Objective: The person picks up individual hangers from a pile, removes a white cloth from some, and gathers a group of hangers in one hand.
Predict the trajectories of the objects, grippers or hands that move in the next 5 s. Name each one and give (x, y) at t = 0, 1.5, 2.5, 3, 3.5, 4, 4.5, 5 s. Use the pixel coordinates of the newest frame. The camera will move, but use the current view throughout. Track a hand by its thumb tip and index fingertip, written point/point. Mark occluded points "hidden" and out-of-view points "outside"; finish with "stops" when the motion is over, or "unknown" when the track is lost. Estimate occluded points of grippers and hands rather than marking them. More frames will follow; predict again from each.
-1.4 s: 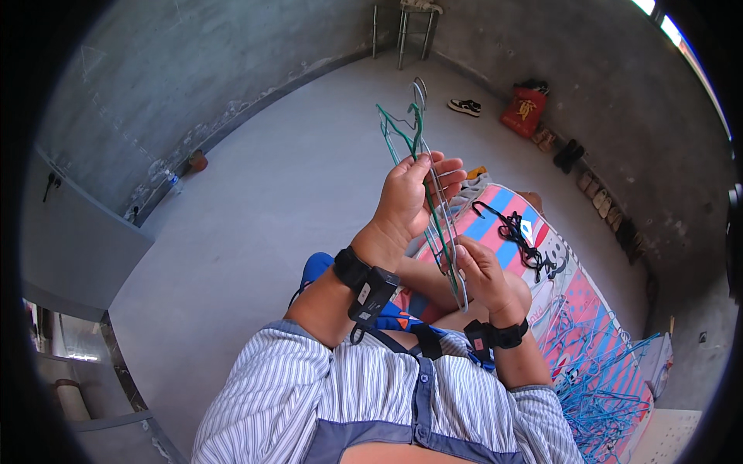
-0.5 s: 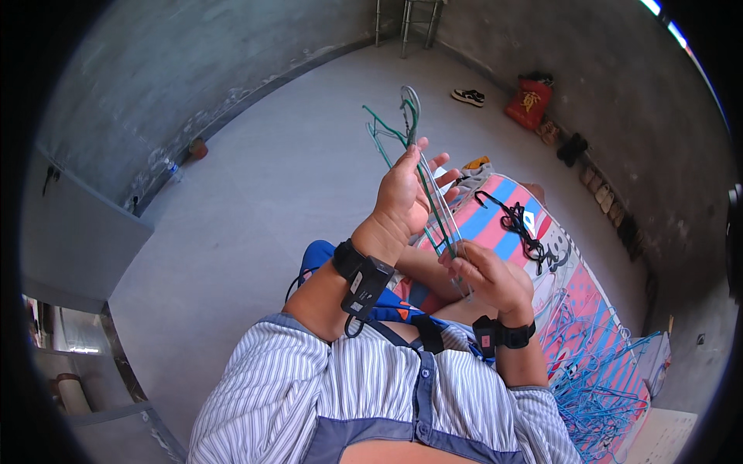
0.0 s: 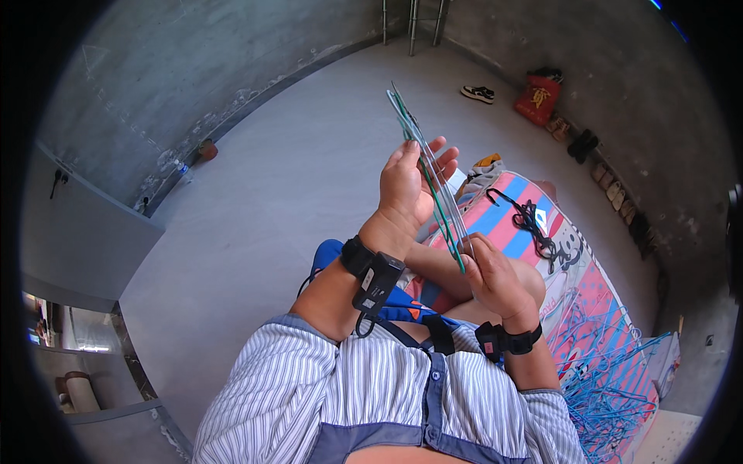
bunch of hangers: (432, 180) (485, 223) (480, 237) (478, 237) (482, 241) (490, 243) (470, 242) (417, 212)
left hand: (414, 142)/(430, 141) (501, 210)/(513, 225) (500, 189)/(510, 195) (489, 193)/(493, 185) (500, 208)/(508, 207) (504, 210)/(511, 207) (486, 177)/(495, 184) (417, 142)/(430, 149)
right hand: (464, 258)/(466, 256) (615, 210)/(606, 229) (502, 177)/(510, 170) (528, 171)/(523, 175) (524, 174)/(514, 174) (520, 173)/(510, 176) (515, 183)/(517, 178) (543, 346)/(550, 345)

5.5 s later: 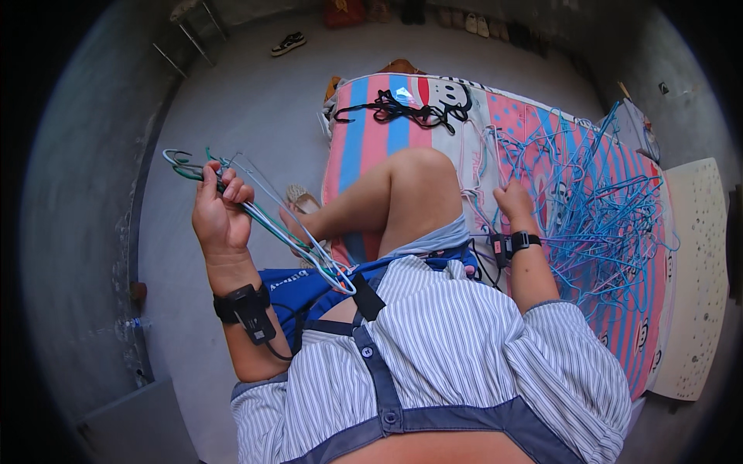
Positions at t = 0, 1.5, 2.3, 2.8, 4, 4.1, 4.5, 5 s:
bunch of hangers: (258, 216) (290, 187) (247, 215) (251, 218) (258, 196) (266, 192) (284, 186) (242, 221)
white hanger: (493, 180) (294, 187) (253, 210) (255, 208) hidden hidden hidden hidden
pink hanger: (478, 197) (478, 197) (478, 197) (486, 182) (252, 120) (247, 131) (265, 183) (250, 213)
left hand: (206, 166)/(218, 161) (239, 144)/(256, 133) (188, 177)/(201, 165) (195, 172)/(209, 161) (215, 142)/(229, 133) (221, 142)/(235, 131) (233, 145)/(241, 137) (188, 187)/(190, 180)
right hand: (499, 190)/(509, 188) (351, 212)/(346, 210) (510, 157)/(512, 160) (483, 223)/(496, 181) (321, 121)/(308, 107) (309, 130)/(300, 116) (300, 163)/(288, 163) (529, 109)/(516, 106)

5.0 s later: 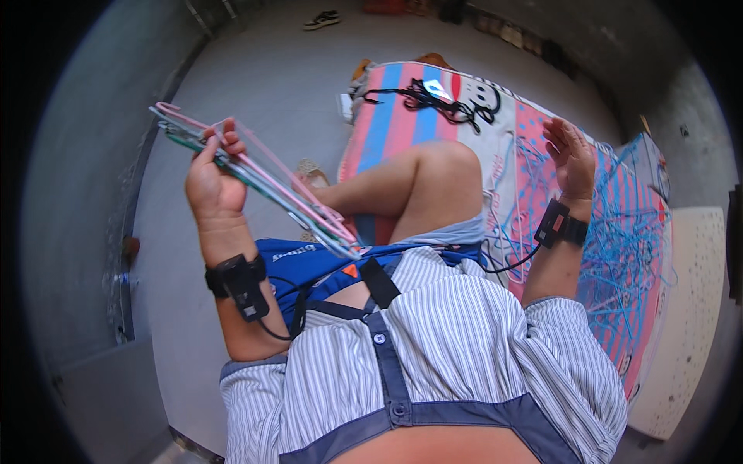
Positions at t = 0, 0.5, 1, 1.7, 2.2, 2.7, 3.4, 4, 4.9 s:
bunch of hangers: (261, 180) (277, 182) (275, 177) (291, 164) (268, 174) (268, 174) (261, 163) (263, 156) (301, 149)
pink hanger: (269, 174) (288, 174) (283, 178) (303, 174) (291, 187) (280, 175) (275, 161) (268, 153) hidden
pale pink hanger: (505, 186) (505, 186) (539, 183) (460, 59) (481, 67) (473, 127) (504, 72) (409, 24) (296, 144)
left hand: (211, 135)/(215, 128) (229, 121)/(245, 109) (234, 125)/(247, 109) (261, 116)/(270, 99) (234, 129)/(239, 117) (234, 130)/(246, 118) (232, 118)/(242, 108) (236, 117)/(243, 103) (312, 100)/(290, 88)
right hand: (565, 126)/(552, 121) (493, 223)/(509, 191) (525, 195)/(540, 180) (472, 84)/(456, 61) (482, 89)/(474, 76) (486, 135)/(481, 124) (540, 113)/(544, 119) (437, 79)/(421, 73) (322, 187)/(317, 186)

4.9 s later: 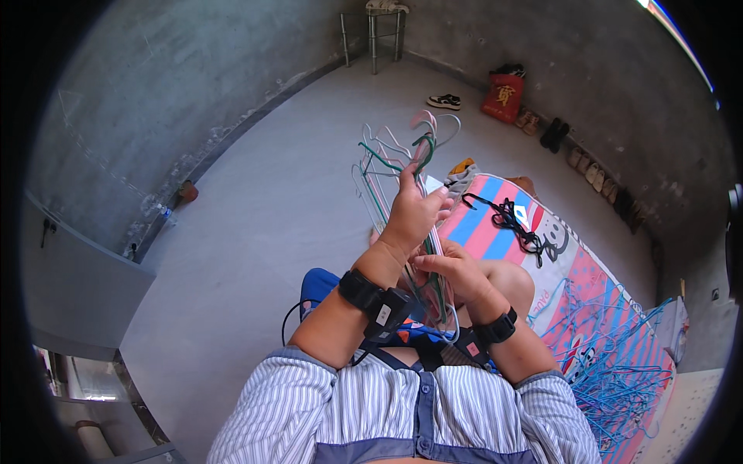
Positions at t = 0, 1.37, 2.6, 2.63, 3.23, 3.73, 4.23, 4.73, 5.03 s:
bunch of hangers: (416, 220) (399, 217) (414, 232) (416, 232) (439, 246) (445, 254) (397, 238) (388, 241) (389, 237)
pale pink hanger: (430, 220) (410, 217) (426, 235) (428, 234) (449, 254) (454, 262) hidden hidden hidden
blue hanger: hidden hidden hidden hidden hidden hidden hidden (556, 350) (581, 337)
left hand: (442, 187)/(426, 166) (383, 165)/(409, 161) (416, 177)/(440, 183) (418, 177)/(441, 184) (450, 191)/(466, 206) (462, 211)/(475, 224) (415, 188)/(426, 195) (394, 177)/(406, 179) (393, 181)/(405, 182)
right hand: (419, 259)/(413, 256) (409, 283)/(414, 236) (436, 207)/(437, 147) (437, 203)/(440, 145) (448, 195)/(434, 178) (448, 179)/(442, 187) (537, 211)/(536, 203) (523, 365)/(535, 356) (562, 348)/(566, 345)

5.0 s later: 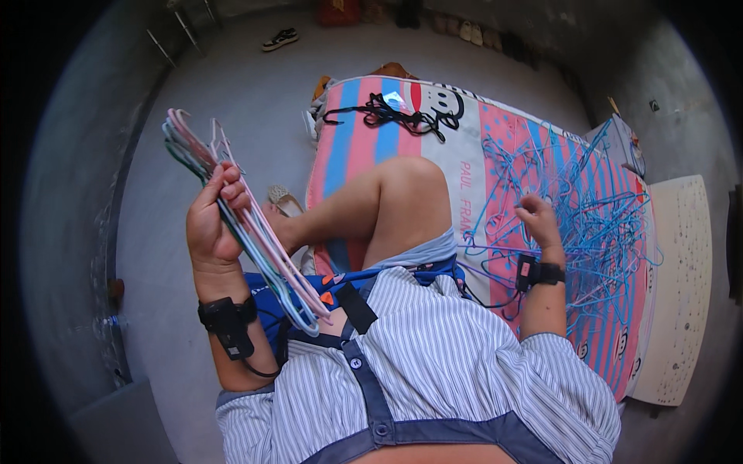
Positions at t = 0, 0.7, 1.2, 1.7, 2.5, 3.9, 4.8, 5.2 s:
bunch of hangers: (246, 223) (256, 220) (263, 223) (266, 226) (271, 192) (259, 217) stops
blue hanger: (528, 191) (513, 167) (517, 179) (515, 166) (264, 160) (281, 212) stops
light blue hanger: hidden hidden hidden hidden hidden (495, 196) (516, 179) (551, 148)
left hand: (213, 168)/(225, 160) (229, 169)/(241, 163) (229, 168)/(239, 163) (234, 169)/(245, 164) (244, 154)/(258, 138) (220, 171)/(228, 163) (217, 173)/(223, 164) (222, 172)/(230, 163)
right hand: (512, 211)/(516, 206) (542, 169)/(532, 169) (529, 182)/(518, 180) (538, 176)/(527, 174) (329, 210)/(295, 173) (455, 208)/(467, 202) (534, 152)/(526, 154) (590, 127)/(562, 107)

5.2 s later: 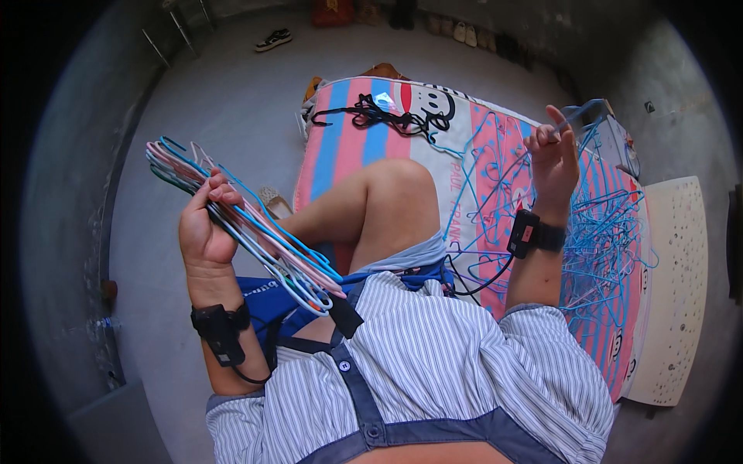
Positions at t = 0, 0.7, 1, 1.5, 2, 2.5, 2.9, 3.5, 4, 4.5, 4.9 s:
bunch of hangers: (247, 223) (239, 225) (244, 227) (251, 215) (224, 217) (211, 224) (225, 223) (268, 226) (242, 234) (237, 242) (236, 245)
blue hanger: (265, 215) (259, 222) (275, 236) (278, 210) hidden hidden hidden hidden hidden hidden hidden
light blue hanger: (540, 151) (530, 133) (488, 56) (217, 174) (215, 195) (222, 207) (238, 215) (297, 249) (261, 230) (258, 232) (254, 235)
turquoise hanger: (464, 186) (464, 186) (464, 186) (464, 186) (464, 186) (464, 186) (464, 186) (464, 186) (464, 186) (488, 183) (517, 175)
left hand: (208, 177)/(215, 168) (201, 182)/(208, 173) (205, 184)/(212, 177) (210, 175)/(220, 162) (187, 176)/(193, 155) (174, 180)/(179, 170) (203, 182)/(204, 163) (260, 173)/(275, 153) (223, 183)/(240, 161) (209, 180)/(228, 161) (208, 181)/(224, 159)
right hand: (581, 129)/(551, 110) (590, 112)/(571, 141) (624, 143)/(569, 162) (374, 229)/(388, 243) (344, 297)/(361, 295) (444, 138)/(434, 143) (471, 144)/(465, 150) (258, 151)/(232, 82) (468, 149)/(473, 146) (485, 209)/(492, 197) (510, 202)/(504, 199)

